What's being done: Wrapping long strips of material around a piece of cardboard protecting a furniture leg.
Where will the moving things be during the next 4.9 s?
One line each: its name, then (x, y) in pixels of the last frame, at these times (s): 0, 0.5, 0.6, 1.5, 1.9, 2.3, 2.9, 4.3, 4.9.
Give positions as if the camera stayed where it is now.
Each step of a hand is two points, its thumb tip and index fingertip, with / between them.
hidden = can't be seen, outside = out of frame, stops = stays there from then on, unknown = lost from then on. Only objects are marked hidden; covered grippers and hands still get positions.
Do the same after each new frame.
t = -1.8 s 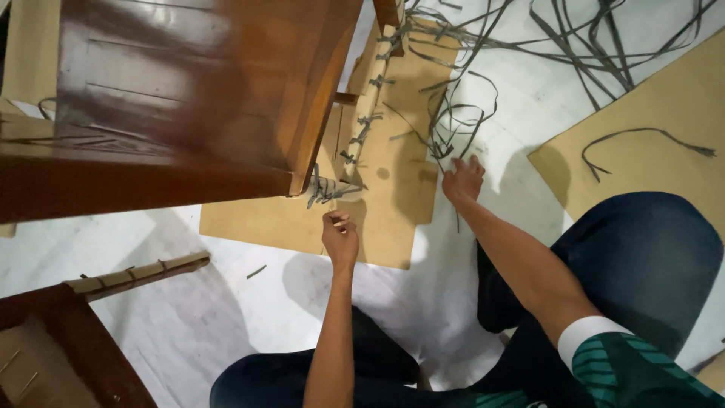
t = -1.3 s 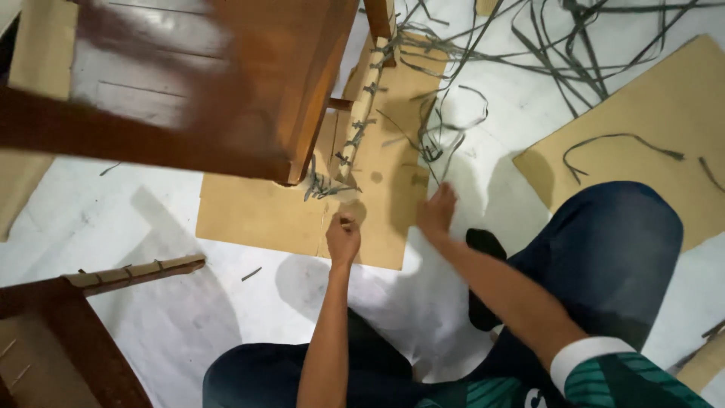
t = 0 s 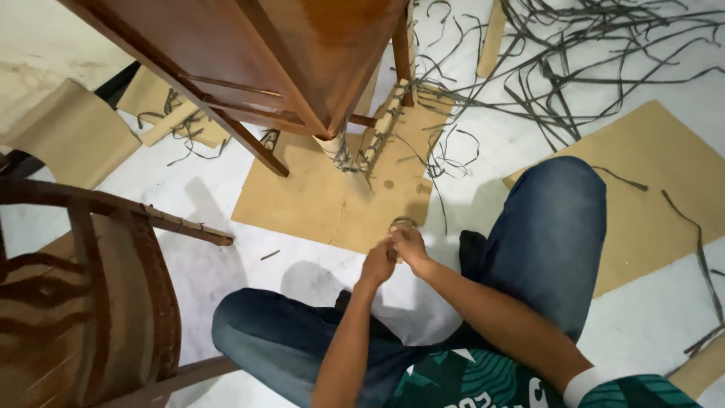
short dark grey strip: (399, 223) (405, 228) (403, 223) (358, 173) (362, 167) (355, 160) (355, 170) (357, 170) (361, 164)
left hand: (394, 255)/(396, 253) (409, 275)/(410, 277) (409, 274)/(410, 274) (348, 183)/(348, 186) (350, 193)/(354, 191) (353, 200)/(356, 200) (366, 203)/(368, 200) (365, 187)/(367, 196) (352, 184)/(351, 185)
right hand: (392, 230)/(388, 233) (405, 234)/(401, 233) (402, 233)/(399, 232) (365, 161)/(373, 169) (391, 182)/(397, 179) (375, 179)/(377, 176) (369, 175)/(363, 172) (366, 181)/(368, 183) (378, 167)/(379, 167)

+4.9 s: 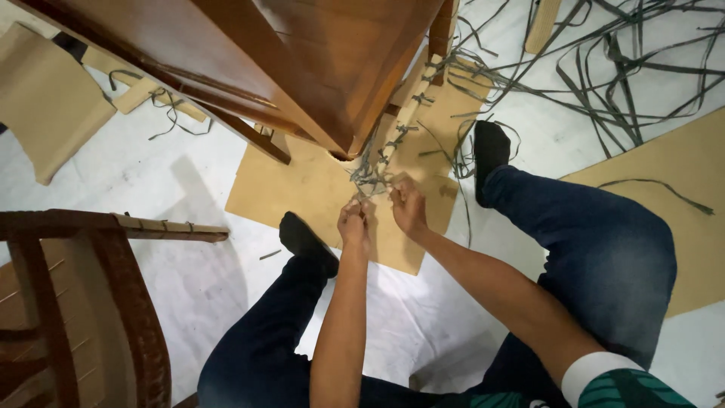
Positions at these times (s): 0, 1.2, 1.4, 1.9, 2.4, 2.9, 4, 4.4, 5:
left hand: (357, 202)/(356, 204) (348, 195)/(346, 195) (348, 191)/(347, 195) (366, 194)/(364, 200) (367, 190)/(367, 199) (370, 196)/(369, 200) (371, 196)/(365, 198) (360, 199)/(357, 198) (372, 244)/(366, 240)
right hand: (391, 189)/(392, 190) (385, 195)/(388, 184) (383, 191)/(386, 192) (379, 191)/(378, 196) (375, 201)/(371, 206) (377, 196)/(380, 203) (378, 193)/(378, 200) (382, 192)/(380, 198) (444, 219)/(448, 210)

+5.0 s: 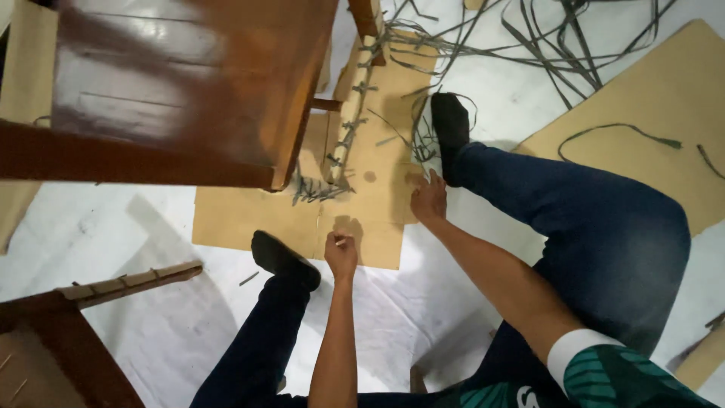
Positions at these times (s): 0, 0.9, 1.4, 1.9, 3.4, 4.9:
short grey-green strip: (395, 137) (395, 137) (395, 137) (390, 131) (332, 203) (333, 200)
long thin dark strip: (417, 159) (390, 174) stops
left hand: (350, 235)/(344, 232) (359, 248)/(353, 242) (361, 264)/(358, 259) (324, 239)/(325, 232) (338, 226)/(338, 221) (336, 207)/(331, 207)
right hand: (416, 193)/(419, 181) (415, 197)/(416, 180) (426, 146)/(435, 126) (392, 128)/(392, 133) (349, 205)/(344, 202) (341, 208)/(345, 210)

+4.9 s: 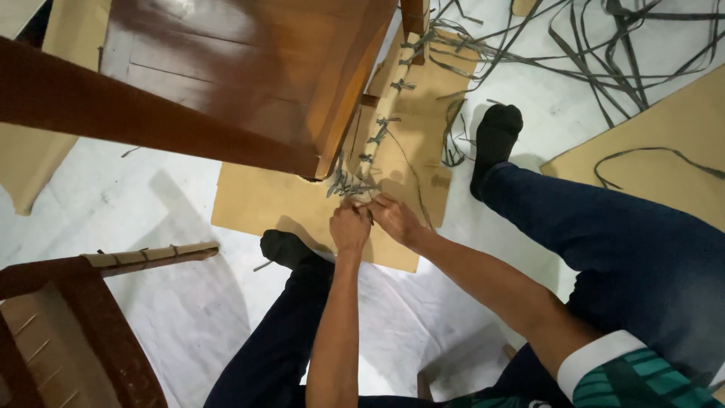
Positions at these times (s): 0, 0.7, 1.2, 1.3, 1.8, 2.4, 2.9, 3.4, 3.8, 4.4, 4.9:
short grey-green strip: (358, 202) (361, 201) (368, 191) (370, 192) (364, 197) (362, 195) (364, 201) (367, 202) (367, 200) (368, 194) (373, 193)
left hand: (362, 209)/(356, 208) (367, 204)/(366, 212) (340, 204)/(342, 207) (335, 206)/(343, 207) (340, 207)/(342, 208) (354, 200)/(356, 204) (361, 203)/(361, 208) (361, 207)/(361, 204) (362, 204)/(359, 208) (366, 203)/(360, 206) (352, 204)/(351, 206)
right hand: (368, 211)/(372, 213) (368, 209)/(367, 209) (392, 189)/(390, 199) (394, 189)/(395, 192) (395, 195)/(404, 175) (380, 201)/(378, 200) (371, 208)/(368, 211) (371, 207)/(375, 211) (372, 202)/(368, 205) (370, 198)/(369, 206) (391, 191)/(392, 194)

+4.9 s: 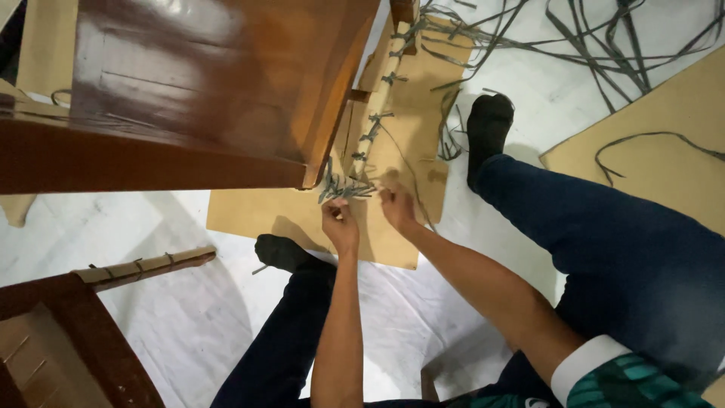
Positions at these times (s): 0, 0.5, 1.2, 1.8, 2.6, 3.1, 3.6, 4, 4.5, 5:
dark strip with frayed end: (649, 133) (649, 133) (649, 133) (604, 125) (538, 104) (397, 215) (358, 207) (354, 212) (358, 226) (351, 231)
left hand: (342, 202)/(341, 204) (380, 248)/(374, 242) (392, 247)/(386, 240) (403, 263)/(399, 255) (352, 243)/(352, 236) (303, 187)/(295, 188) (326, 235)/(321, 245) (333, 230)/(334, 228) (346, 243)/(346, 243) (366, 244)/(368, 235)
right hand: (382, 186)/(383, 189) (428, 187)/(431, 176) (396, 224)/(404, 202) (603, 0)/(599, 11) (535, 41)/(529, 47) (376, 177)/(373, 181) (377, 196)/(372, 189) (374, 226)/(365, 214) (370, 220)/(364, 218) (365, 234)/(361, 225)

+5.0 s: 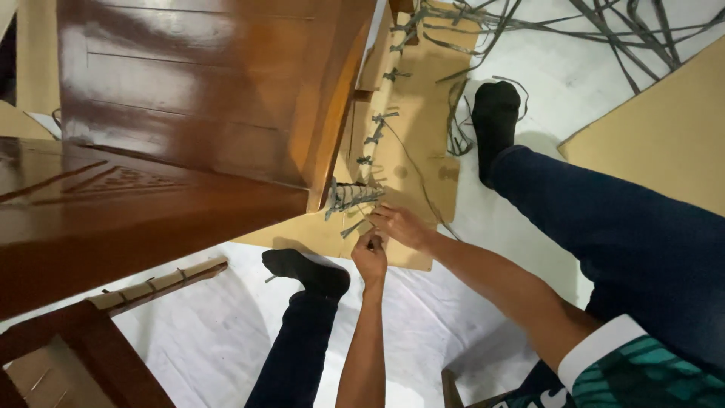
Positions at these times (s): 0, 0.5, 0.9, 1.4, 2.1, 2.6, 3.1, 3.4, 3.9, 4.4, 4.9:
dark strip with frayed end: (360, 222) (366, 216) (370, 210) (369, 211) (371, 209) (371, 214) (373, 214) (370, 215) (370, 223) stops
left hand: (375, 237)/(377, 227) (370, 233)/(370, 230) (367, 216)/(361, 217) (368, 211)/(371, 218) (335, 217)/(337, 212) (342, 223)/(342, 218) (363, 214)/(361, 225) (364, 220)/(362, 228) (359, 222)/(365, 228) (361, 222)/(355, 224) (367, 226)/(363, 230)
right hand: (373, 229)/(369, 220) (373, 223)/(373, 219) (373, 216)/(379, 219) (376, 214)/(377, 214) (393, 201)/(391, 206) (378, 216)/(378, 202) (378, 211)/(381, 219) (378, 211)/(378, 222) (373, 227)/(369, 231) (373, 226)/(376, 233) (375, 222)/(373, 225)

